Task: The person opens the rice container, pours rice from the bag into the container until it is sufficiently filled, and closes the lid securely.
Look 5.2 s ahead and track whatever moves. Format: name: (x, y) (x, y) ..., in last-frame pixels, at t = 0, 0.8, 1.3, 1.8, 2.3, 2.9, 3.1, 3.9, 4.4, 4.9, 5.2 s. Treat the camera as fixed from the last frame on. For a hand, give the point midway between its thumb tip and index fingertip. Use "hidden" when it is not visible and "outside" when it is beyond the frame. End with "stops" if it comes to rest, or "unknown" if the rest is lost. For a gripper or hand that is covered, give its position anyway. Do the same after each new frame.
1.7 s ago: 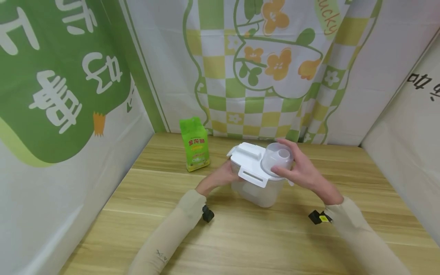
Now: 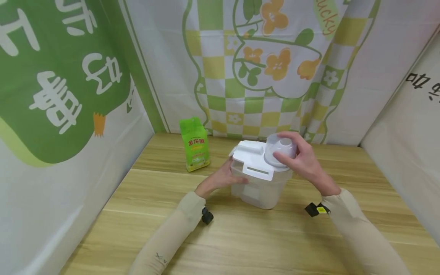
white container lid with clear cup: (263, 157) (287, 150) (299, 148) (306, 151) (315, 154) (319, 159) (323, 161) (331, 168) (332, 172) stops
right hand: (270, 146) (294, 139) (305, 138) (309, 139) (314, 144) (318, 147) (320, 149) (325, 157) (329, 163) (332, 167) (332, 168)

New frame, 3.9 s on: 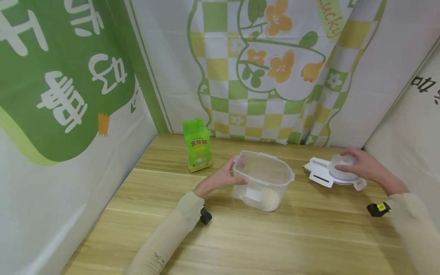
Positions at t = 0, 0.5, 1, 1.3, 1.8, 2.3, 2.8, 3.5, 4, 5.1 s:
left hand: (239, 166) (239, 166) (240, 166) (239, 167) (238, 167) (235, 167) (229, 167) (211, 167) (200, 173) (187, 154)
right hand: (328, 160) (332, 166) (335, 169) (335, 171) (336, 170) (326, 169) (311, 168) (293, 176) (283, 180) (274, 181)

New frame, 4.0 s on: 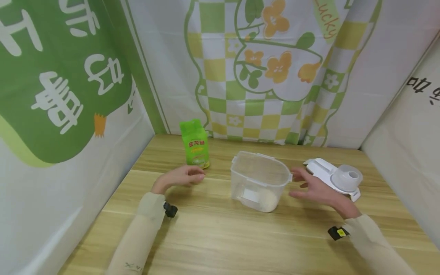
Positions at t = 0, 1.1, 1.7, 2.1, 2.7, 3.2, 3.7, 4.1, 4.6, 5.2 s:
green rice bag: (195, 146) (195, 146) (196, 146) (196, 146) (196, 146) (196, 146) (195, 146) (195, 144) (195, 142) (193, 132)
left hand: (198, 174) (185, 155) (195, 151) (196, 153) (197, 155) (196, 155) (195, 155) (194, 153) (195, 149) (191, 140)
right hand: (281, 180) (272, 181) (267, 179) stops

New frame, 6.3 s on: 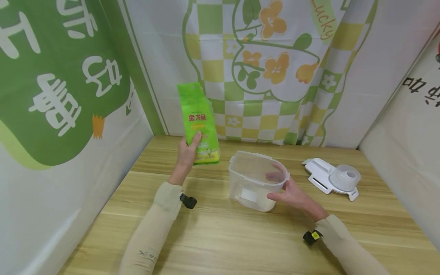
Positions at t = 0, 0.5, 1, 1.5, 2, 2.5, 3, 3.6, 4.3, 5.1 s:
green rice bag: (199, 125) (213, 130) (226, 135) (233, 138) (239, 140) (241, 142) (241, 146) stops
left hand: (196, 133) (203, 139) (211, 140) (215, 140) (217, 142) (219, 142) (219, 143) stops

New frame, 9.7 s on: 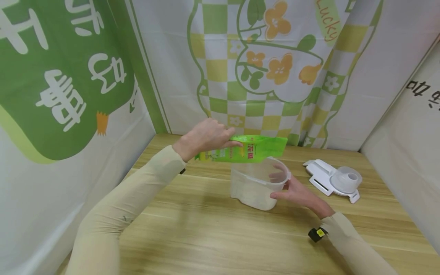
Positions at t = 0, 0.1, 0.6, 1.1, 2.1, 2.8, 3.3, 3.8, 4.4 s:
left hand: (224, 143) (224, 143) (225, 142) (226, 143) (229, 142) (230, 142) (231, 141) stops

